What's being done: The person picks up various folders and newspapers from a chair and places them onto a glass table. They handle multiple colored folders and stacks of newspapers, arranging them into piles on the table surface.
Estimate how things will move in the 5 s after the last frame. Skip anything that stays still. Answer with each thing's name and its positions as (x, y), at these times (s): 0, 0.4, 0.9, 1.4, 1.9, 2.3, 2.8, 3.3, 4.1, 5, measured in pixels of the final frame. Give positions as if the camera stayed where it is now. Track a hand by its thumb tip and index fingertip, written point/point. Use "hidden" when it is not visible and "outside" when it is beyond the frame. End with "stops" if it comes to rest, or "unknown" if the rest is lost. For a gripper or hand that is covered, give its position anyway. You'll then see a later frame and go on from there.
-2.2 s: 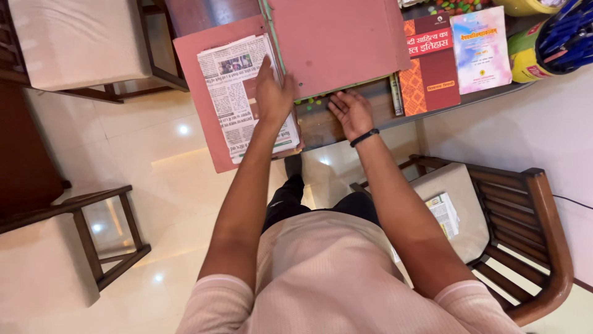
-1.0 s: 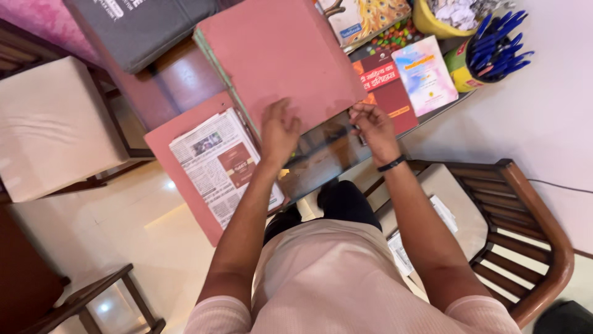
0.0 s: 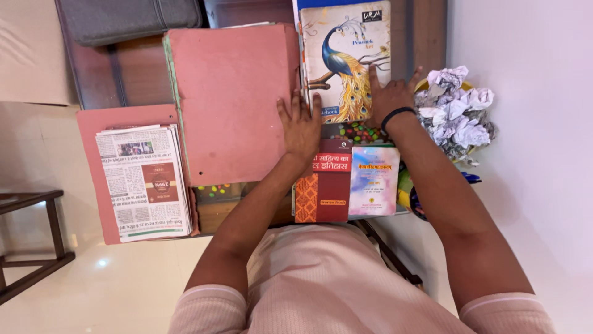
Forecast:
stack of pink folders: (236, 104) (236, 104) (236, 104) (236, 104) (236, 104) (236, 104) (236, 104) (236, 104) (236, 104) (214, 100)
peacock notebook stack: (347, 63) (343, 49) (361, 38) (358, 28) (362, 28) (384, 50) stops
crumpled paper ball: (448, 80) (448, 80) (448, 80) (448, 80) (406, 81) (412, 69) (408, 87) hidden hidden hidden
left hand: (315, 119)/(313, 93) (325, 102)/(315, 76) (331, 75)/(333, 52) (339, 81)/(334, 52) (343, 82)/(337, 52) (330, 101)/(327, 61) (325, 87)/(319, 54) outside (198, 22)/(187, 4) (171, 125)/(144, 98)
right hand: (368, 126)/(375, 66) (365, 112)/(374, 50) (387, 45)/(389, 47) (389, 38)/(395, 33) (399, 92)/(419, 61) (406, 77)/(420, 53) (401, 71)/(409, 57) (383, 35)/(385, 17) (273, 94)/(274, 72) (255, 117)/(269, 93)

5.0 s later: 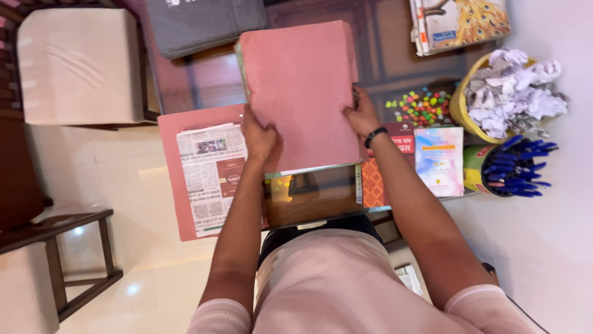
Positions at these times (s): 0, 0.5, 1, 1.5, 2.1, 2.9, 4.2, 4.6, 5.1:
red and orange Hindi book: (387, 165) (387, 165) (418, 161) (446, 192) (429, 86) (424, 69) (437, 74) (441, 73) (412, 83)
left hand: (270, 123)/(245, 102) (378, 197)/(369, 175) (408, 184)/(392, 176) (434, 209)/(416, 189) (428, 100)/(422, 96) (427, 92)/(405, 84) (431, 87)/(414, 64) (435, 96)/(420, 71) (273, 105)/(251, 95)
right hand: (341, 107)/(349, 84) (417, 179)/(424, 168) (435, 188)/(437, 183) (481, 211)/(486, 202) (464, 158)/(477, 145) (456, 149)/(474, 131) (452, 150)/(470, 136) (454, 148)/(471, 135) (377, 133)/(387, 114)

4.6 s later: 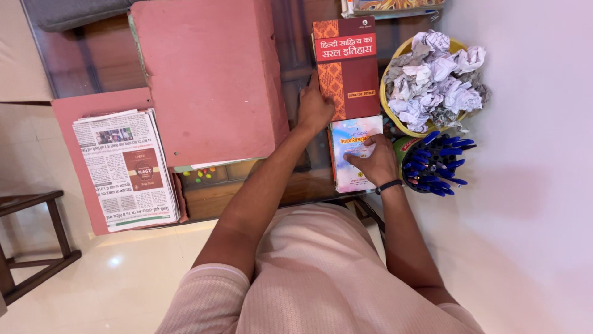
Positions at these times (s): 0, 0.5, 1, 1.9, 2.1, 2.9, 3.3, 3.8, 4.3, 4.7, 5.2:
stack of pink folders: (208, 79) (208, 79) (178, 88) (200, 90) (200, 118) stops
pink folder pile topped with newspapers: (120, 164) (120, 164) (120, 164) (126, 145) (139, 147) (159, 134) (144, 141) (127, 133) (82, 130) stops
red and orange Hindi book: (347, 69) (316, 80) stops
left hand: (327, 98)/(314, 68) (128, 106)/(97, 93) (123, 109)/(98, 96) (132, 126)/(108, 104) (46, 158)/(25, 146) (58, 212)/(55, 206) (59, 215)/(54, 204) (63, 207)/(56, 195) (273, 279)/(277, 271) (303, 272)/(305, 259) (300, 273)/(303, 260)
right hand: (347, 157)/(368, 142) (250, 141)/(264, 120) (211, 126)/(217, 95) (237, 127)/(246, 104) (182, 163)/(178, 150) (146, 192)/(148, 177) (147, 194)/(147, 179) (134, 226)/(133, 208) (309, 291)/(314, 286) (324, 298)/(329, 292) (316, 294)/(322, 286)

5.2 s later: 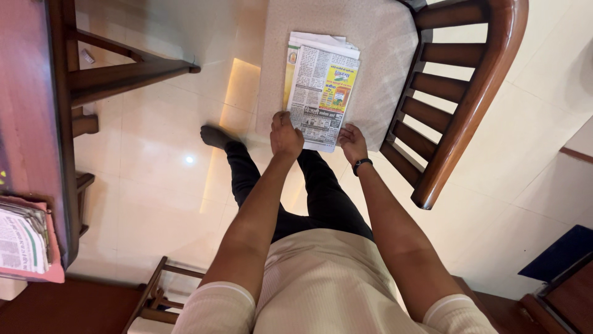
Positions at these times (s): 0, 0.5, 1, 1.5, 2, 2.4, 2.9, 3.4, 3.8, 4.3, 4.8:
folded newspaper with small yellow ads: (322, 98) (329, 101) (329, 118) (87, 214) outside outside outside outside outside stops
folded newspaper with large golden graphic: (291, 74) (291, 74) (291, 74) (291, 74) (291, 74) (291, 74) (291, 74) (291, 74) (291, 74) (291, 74) (325, 117)
left hand: (296, 131)/(288, 113) (308, 127)/(301, 113) (285, 142)/(285, 128) (41, 272)/(38, 249) outside outside outside outside outside (192, 208)/(194, 198) (288, 149)/(278, 131)
right hand: (341, 136)/(345, 122) (344, 127)/(345, 116) (348, 159)/(347, 145) (148, 262)/(142, 237) outside outside outside outside outside (244, 199)/(237, 196) (347, 153)/(349, 140)

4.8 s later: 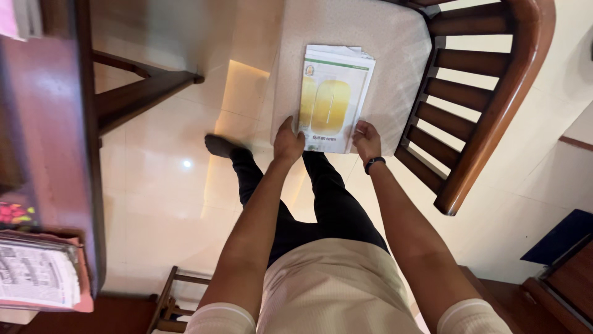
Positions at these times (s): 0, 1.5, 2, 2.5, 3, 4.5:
folded newspaper with large golden graphic: (334, 100) (88, 191) outside outside outside (35, 271)
left hand: (300, 133)/(289, 116) (90, 258)/(70, 240) outside outside outside (186, 242)/(185, 231)
right hand: (356, 134)/(357, 122) (144, 224)/(139, 208) outside outside outside (247, 198)/(245, 194)

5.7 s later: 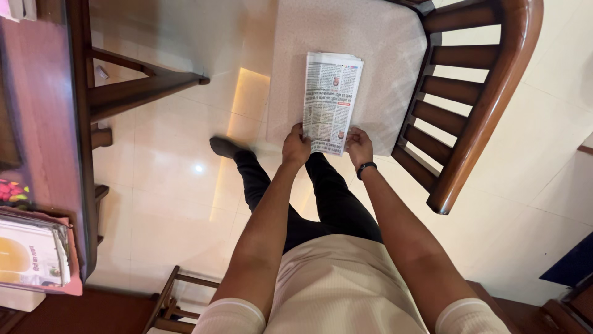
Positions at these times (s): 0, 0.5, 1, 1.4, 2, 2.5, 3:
folded newspaper with dense text: (331, 104) (336, 90) (290, 135) (143, 166) outside outside outside
left hand: (307, 138)/(301, 124) (300, 132)/(301, 118) (250, 184)/(252, 166) (118, 243)/(95, 219) outside outside outside
right hand: (349, 140)/(349, 127) (353, 136)/(355, 128) (320, 196)/(322, 177) (209, 222)/(200, 206) outside outside outside

